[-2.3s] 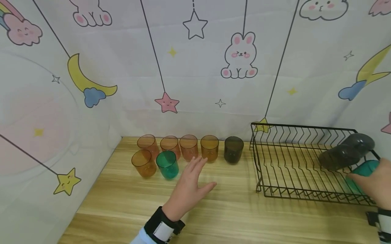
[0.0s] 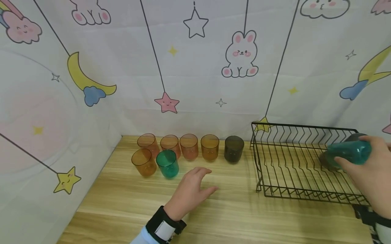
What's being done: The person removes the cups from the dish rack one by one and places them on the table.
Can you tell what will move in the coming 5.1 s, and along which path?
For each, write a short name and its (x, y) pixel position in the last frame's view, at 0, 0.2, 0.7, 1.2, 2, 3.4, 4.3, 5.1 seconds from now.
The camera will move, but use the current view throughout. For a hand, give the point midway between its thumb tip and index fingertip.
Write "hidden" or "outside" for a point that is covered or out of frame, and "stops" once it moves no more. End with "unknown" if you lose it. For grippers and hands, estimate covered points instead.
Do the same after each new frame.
green translucent cup: (348, 153) (313, 153) (250, 158) (237, 160) (233, 161) (226, 170) (202, 163) (187, 161)
left hand: (211, 178) (212, 177) (216, 175) (218, 172) (217, 165) (222, 166) (200, 158) (183, 156)
right hand: (348, 149) (311, 150) (246, 155) (235, 160) (232, 161) (222, 172) (220, 170) (218, 172)

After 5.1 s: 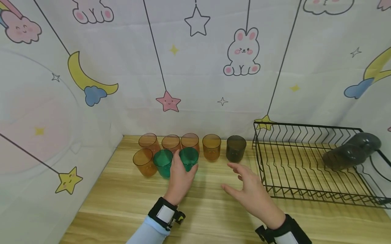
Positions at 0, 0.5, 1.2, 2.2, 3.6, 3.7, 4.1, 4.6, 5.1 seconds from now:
dark gray translucent cup: (341, 157) (341, 157) (341, 157) (338, 160) (295, 152) (287, 153) (268, 155) (245, 160) (235, 166)
left hand: (185, 156) (187, 152) (209, 160) (216, 173) unknown
right hand: (220, 172) (234, 165) (314, 147) (341, 156) (291, 147) (284, 148) (268, 153) (243, 160) (236, 167)

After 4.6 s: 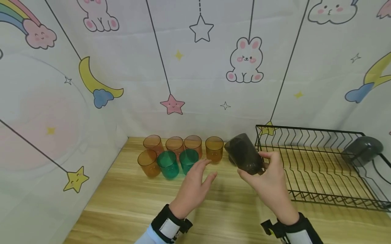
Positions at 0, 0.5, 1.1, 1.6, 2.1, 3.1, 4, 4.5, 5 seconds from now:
dark gray translucent cup: (245, 155) (237, 161) (234, 163) (232, 164) (230, 165) (217, 165) (215, 165) stops
left hand: (211, 165) (214, 155) (222, 155) (222, 157) (222, 157) (214, 162) (210, 161) (210, 158) (224, 169)
right hand: (245, 161) (238, 167) (235, 170) (232, 171) (230, 170) (229, 174) (226, 179) (241, 169) (292, 150)

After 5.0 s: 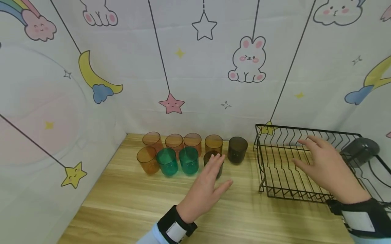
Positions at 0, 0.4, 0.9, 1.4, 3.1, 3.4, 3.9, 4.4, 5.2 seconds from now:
dark gray translucent cup: (360, 151) (360, 151) (355, 148) (354, 147) (345, 148) (317, 139) (272, 141) (244, 147) (244, 154)
left hand: (224, 168) (231, 178) (232, 187) (230, 190) (228, 187) (228, 185) (228, 181) (224, 165) (226, 160)
right hand: (291, 151) (322, 147) (349, 142) (351, 142) (346, 147) (311, 137) (268, 143) (245, 150) (238, 157)

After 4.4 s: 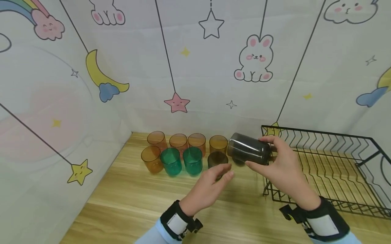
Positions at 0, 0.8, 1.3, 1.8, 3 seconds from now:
dark gray translucent cup: (249, 150) (245, 158) (246, 162) (246, 164) (248, 166)
left hand: (228, 167) (230, 162) (232, 158) (235, 158) (243, 161)
right hand: (249, 151) (243, 159) (240, 164) (239, 166) (255, 167)

